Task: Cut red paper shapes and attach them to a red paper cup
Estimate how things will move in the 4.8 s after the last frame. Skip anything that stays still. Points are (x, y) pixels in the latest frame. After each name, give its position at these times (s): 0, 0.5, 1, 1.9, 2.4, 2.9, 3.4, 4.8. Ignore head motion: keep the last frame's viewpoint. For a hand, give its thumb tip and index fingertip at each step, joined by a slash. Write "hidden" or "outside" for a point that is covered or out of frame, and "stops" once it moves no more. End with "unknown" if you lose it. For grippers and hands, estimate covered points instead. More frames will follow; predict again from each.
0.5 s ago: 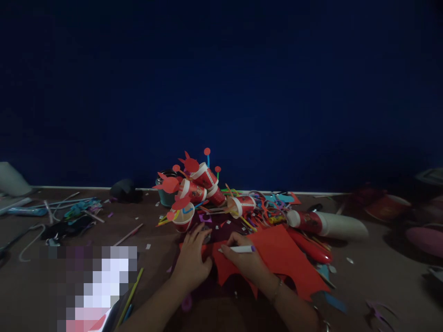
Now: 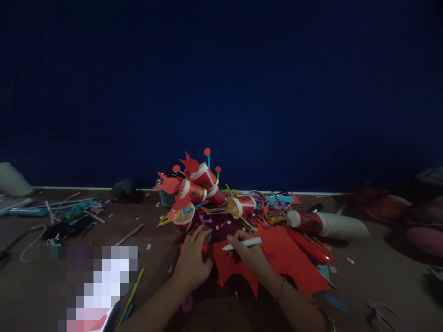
right hand: (228, 237)/(235, 247) (229, 251)/(234, 253) (232, 243)/(237, 248) (230, 246)/(236, 250) (228, 249)/(233, 253) stops

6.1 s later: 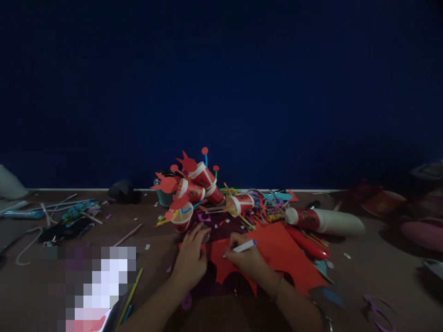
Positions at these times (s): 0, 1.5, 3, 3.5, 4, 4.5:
white marker with purple end: (241, 248) (243, 245) (238, 250) (237, 249) (245, 240) (241, 247)
right hand: (228, 250)/(234, 252) (230, 246)/(236, 249) (223, 251)/(229, 254) (223, 250)/(229, 254) (229, 234)/(236, 243) (226, 247)/(232, 251)

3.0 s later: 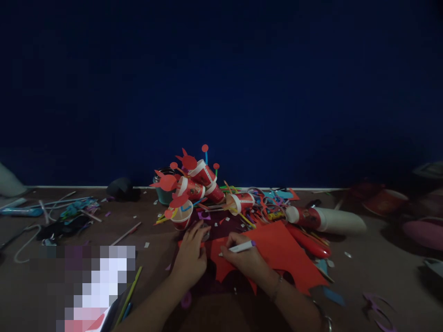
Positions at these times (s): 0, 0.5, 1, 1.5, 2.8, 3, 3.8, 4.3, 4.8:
white marker with purple end: (238, 248) (237, 247) (246, 239) (241, 245) stops
right hand: (223, 249)/(229, 252) (223, 249)/(229, 252) (229, 233)/(236, 242) (226, 245)/(232, 249) stops

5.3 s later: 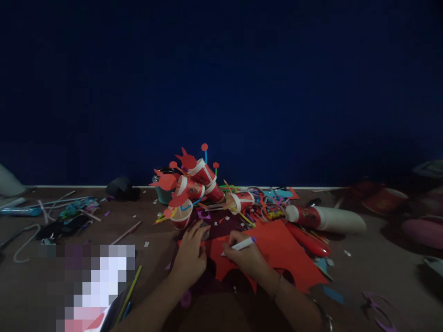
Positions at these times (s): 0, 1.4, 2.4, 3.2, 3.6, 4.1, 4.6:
right hand: (226, 247)/(232, 251) (229, 244)/(235, 248) (223, 247)/(230, 250) (223, 246)/(229, 250) (223, 245)/(230, 250) (231, 239)/(238, 243) (230, 244)/(236, 247)

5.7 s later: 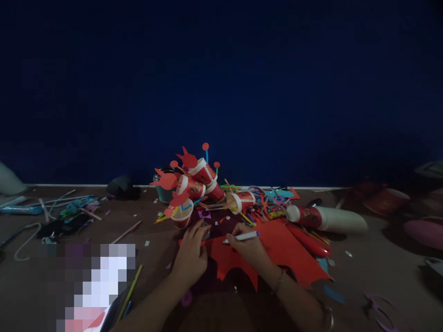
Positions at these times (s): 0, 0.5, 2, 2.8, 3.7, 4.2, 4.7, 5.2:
right hand: (228, 234)/(235, 241) (227, 234)/(233, 241) (230, 235)/(238, 241) (226, 239)/(232, 243) (222, 242)/(230, 244) (222, 241)/(230, 244) (225, 238)/(232, 242) (225, 238)/(232, 242)

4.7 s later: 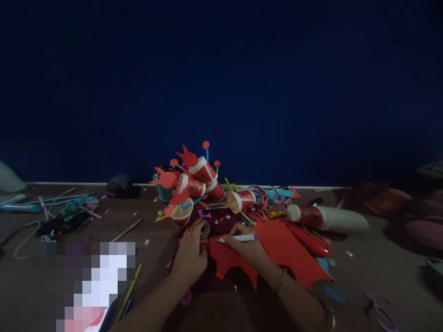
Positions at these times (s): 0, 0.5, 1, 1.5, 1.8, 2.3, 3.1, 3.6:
white marker with purple end: (239, 238) (238, 238) (250, 236) (244, 239) (245, 239) (245, 238) (235, 246) (236, 246)
left hand: (199, 246)/(208, 222) (199, 247)/(207, 222) (216, 256)/(209, 221) (206, 250)/(209, 223) (205, 249)/(209, 223) (201, 249)/(207, 223) stops
right hand: (225, 237)/(232, 241) (225, 237)/(232, 241) (231, 229)/(235, 235) (230, 238)/(238, 243) (230, 239)/(239, 243) (229, 237)/(238, 242) (218, 245)/(226, 247) (220, 245)/(226, 248)

